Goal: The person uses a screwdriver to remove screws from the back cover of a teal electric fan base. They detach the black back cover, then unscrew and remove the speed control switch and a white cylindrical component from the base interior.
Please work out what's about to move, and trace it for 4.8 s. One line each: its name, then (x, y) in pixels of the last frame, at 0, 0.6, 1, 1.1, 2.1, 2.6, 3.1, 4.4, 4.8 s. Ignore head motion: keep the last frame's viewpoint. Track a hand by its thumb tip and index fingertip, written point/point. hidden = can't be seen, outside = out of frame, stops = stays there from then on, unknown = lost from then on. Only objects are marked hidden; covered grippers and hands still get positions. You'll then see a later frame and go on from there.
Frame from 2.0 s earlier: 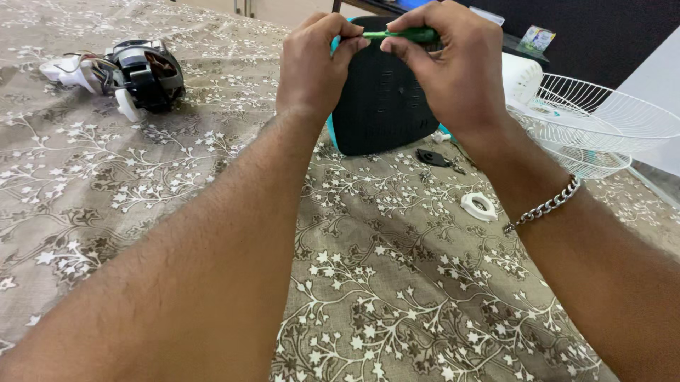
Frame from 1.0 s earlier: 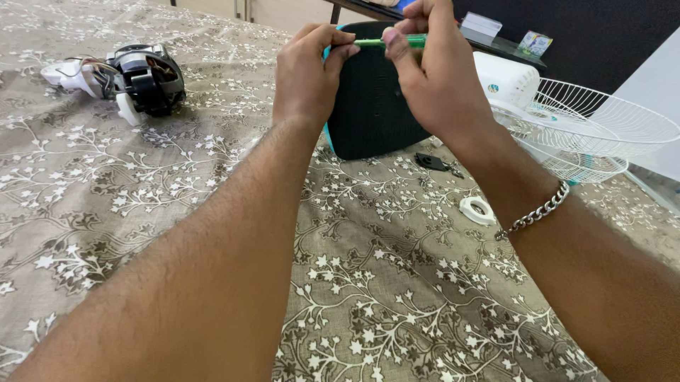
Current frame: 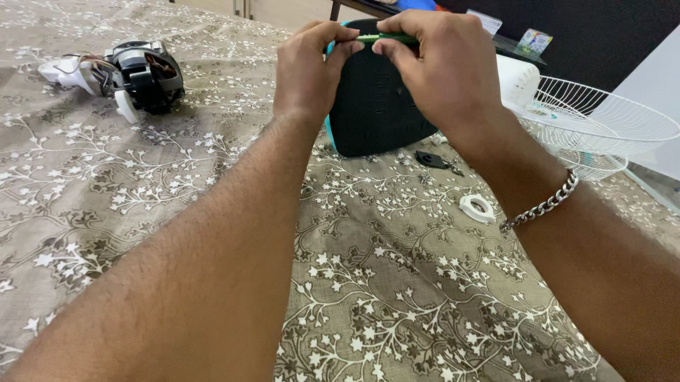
green screwdriver: (391, 38) (408, 50) (409, 58) (407, 61) (402, 67) (412, 72) (388, 66) (409, 50) (398, 40)
teal fan base: (329, 132) (339, 32) (337, 38) (336, 38) (335, 47) (329, 49) (322, 82) (328, 66) (338, 59)
left hand: (360, 42)/(355, 33) (362, 74)/(350, 34) (358, 80)/(348, 41) (356, 79)/(345, 42) (345, 92)/(343, 58) (344, 88)/(338, 60) (354, 76)/(331, 39) (358, 47)/(355, 35) (370, 47)/(367, 36)
right hand: (376, 41)/(380, 19) (385, 33)/(402, 54) (384, 52)/(403, 60) (379, 54)/(398, 55) (411, 35)/(408, 79) (389, 68)/(407, 83) (393, 59)/(404, 99) (383, 51)/(409, 48) (410, 28)/(422, 31)

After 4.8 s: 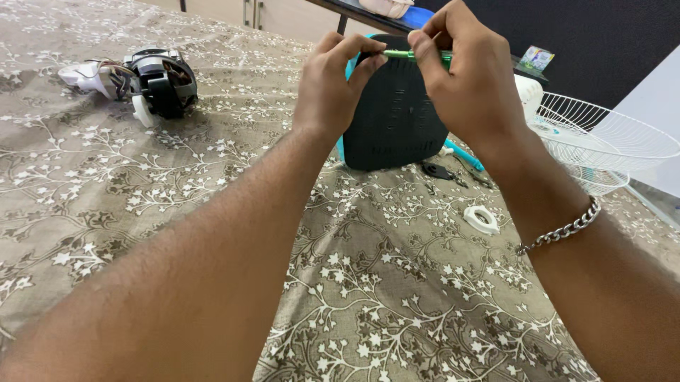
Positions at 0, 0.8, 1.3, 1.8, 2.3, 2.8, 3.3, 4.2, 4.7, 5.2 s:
green screwdriver: (409, 54) (416, 47) (407, 49) (414, 58) (413, 55) (417, 58) (420, 57) (448, 55) (483, 87) (450, 137)
black slotted back cover: (395, 106) (391, 105) (390, 105) (390, 107) (393, 108) (399, 105) (401, 107) (410, 108) (411, 100) (412, 100)
teal fan base: (348, 70) (344, 71) (345, 69) (345, 73) (346, 71) (351, 72) (353, 74) (352, 146) (344, 142) (344, 143)
left hand: (381, 59)/(378, 48) (373, 58)/(371, 49) (373, 59)/(370, 50) (373, 59)/(368, 50) (374, 62)/(367, 48) (377, 64)/(371, 42) (378, 65)/(376, 41) (385, 66)/(388, 45) (381, 57)/(376, 32) (384, 60)/(371, 37)
right hand: (421, 43)/(432, 46) (402, 50)/(406, 25) (395, 60)/(396, 27) (408, 63)/(411, 38) (418, 62)/(434, 17) (414, 54)/(422, 28) (418, 58)/(433, 21) (457, 52)/(458, 56) (469, 89)/(463, 99) (446, 149)/(442, 140)

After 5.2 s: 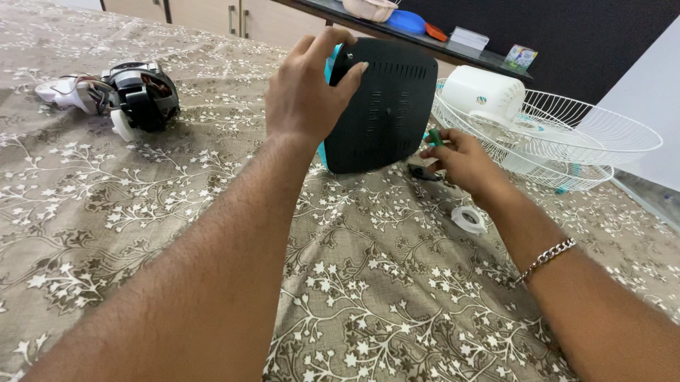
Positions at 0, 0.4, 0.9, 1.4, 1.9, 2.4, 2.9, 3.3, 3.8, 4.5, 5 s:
green screwdriver: (436, 139) (415, 143) (403, 143) (429, 129) (437, 160) (444, 177) (472, 146) (471, 137) (445, 125) (448, 119) (453, 148)
black slotted back cover: (382, 107) (383, 105) (382, 104) (377, 101) (377, 101) (377, 101) (343, 97) (351, 96) (361, 98) (371, 110) (387, 102)
teal fan base: (323, 151) (321, 148) (323, 147) (317, 101) (317, 101) (317, 101) (267, 52) (285, 29) (305, 28) (363, 95) (363, 95)
left hand: (362, 66)/(348, 43) (354, 59)/(345, 51) (357, 65)/(352, 54) (423, 117)/(430, 100) (423, 166)/(430, 136) (350, 122)/(285, 78) (282, 98)/(250, 67) (306, 67)/(266, 60) (319, 71)/(277, 67) (344, 70)/(270, 56) (350, 54)/(338, 53)
right hand: (432, 151)/(428, 142) (410, 149)/(407, 151) (396, 152)/(392, 153) (412, 137)/(407, 149) (425, 169)/(419, 179) (432, 192)/(428, 189) (456, 143)/(441, 152) (463, 116)/(449, 112) (409, 124)/(425, 129) (419, 107)/(424, 120) (490, 102)/(446, 124)

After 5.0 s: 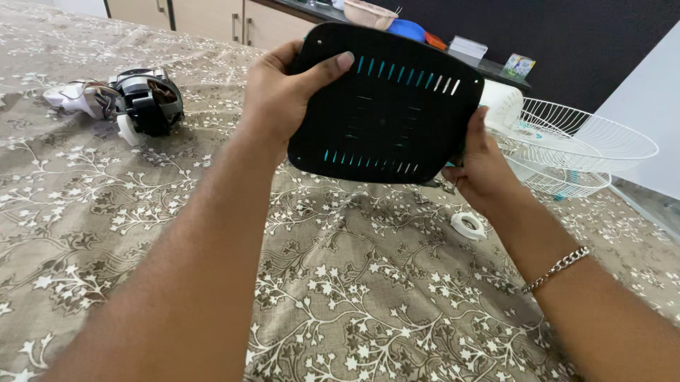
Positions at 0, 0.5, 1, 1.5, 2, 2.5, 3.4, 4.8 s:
green screwdriver: (450, 153) (456, 182) (462, 210) stops
black slotted back cover: (385, 108) (389, 174) (364, 261) (368, 261) (358, 260) (350, 247) stops
left hand: (348, 62)/(336, 61) (323, 183)/(335, 163) (322, 141)/(315, 143) (382, 184)/(355, 181) (380, 209)/(345, 186) (369, 190)/(343, 179) (372, 179)/(342, 177) (324, 108)/(320, 138)
right hand: (485, 109)/(443, 130) (444, 174)/(440, 161) (417, 204)/(414, 176) (421, 200)/(416, 191) (422, 201)/(419, 192) (416, 208)/(415, 197) (426, 212)/(423, 198) (428, 205)/(423, 200)

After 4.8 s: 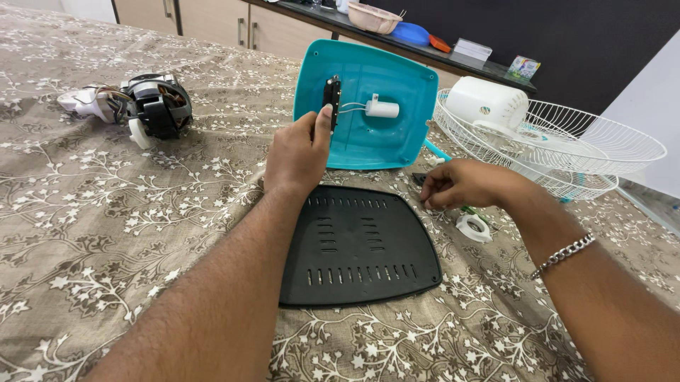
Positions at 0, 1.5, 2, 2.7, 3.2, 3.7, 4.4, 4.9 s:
black slotted back cover: (353, 245) (353, 245) (353, 245) (353, 245) (353, 245) (352, 246) (341, 265) (297, 266)
left hand: (327, 109)/(323, 139) (356, 166)/(346, 169) (355, 166)/(345, 169) (354, 167)/(344, 170) (354, 167)/(343, 171) (357, 170)/(339, 174) (354, 168)/(321, 178) (320, 178)/(301, 182)
right hand: (430, 205)/(425, 200) (434, 201)/(429, 192) (431, 209)/(430, 202) (435, 204)/(435, 203) (390, 205)/(387, 204) (402, 242)/(390, 189) (390, 247)/(372, 189) (369, 229)/(363, 185)

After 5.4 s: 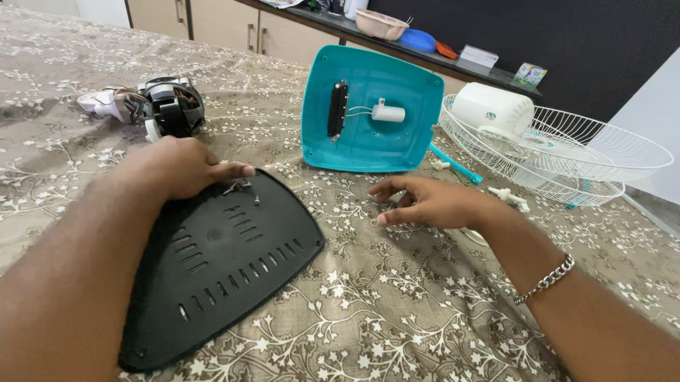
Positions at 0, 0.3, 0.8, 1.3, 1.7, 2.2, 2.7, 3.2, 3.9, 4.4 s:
green screwdriver: hidden hidden (464, 205) (469, 155) (426, 144) (393, 178) (383, 174) (390, 187) (385, 175) (384, 172)
black slotted back cover: (218, 260) (161, 262) (152, 263) stops
teal fan base: (372, 109) (372, 109) (372, 109) (380, 111) (392, 123) stops
left hand: (251, 174)/(217, 181) (162, 180)/(123, 197) (180, 133)/(142, 135) (339, 116)/(307, 102) (348, 131)/(330, 130) (369, 154)/(330, 96) (363, 172)/(369, 137) (361, 171)/(363, 142) (368, 175)/(366, 151) (371, 175)/(368, 150)
right hand: (381, 222)/(373, 192) (393, 206)/(388, 182) (449, 207)/(458, 190) (468, 154)/(463, 154) (438, 146)/(431, 151) (400, 171)/(386, 168) (393, 175)/(378, 181) (396, 178)/(376, 187) (391, 177)/(386, 177) (391, 176)/(388, 182)

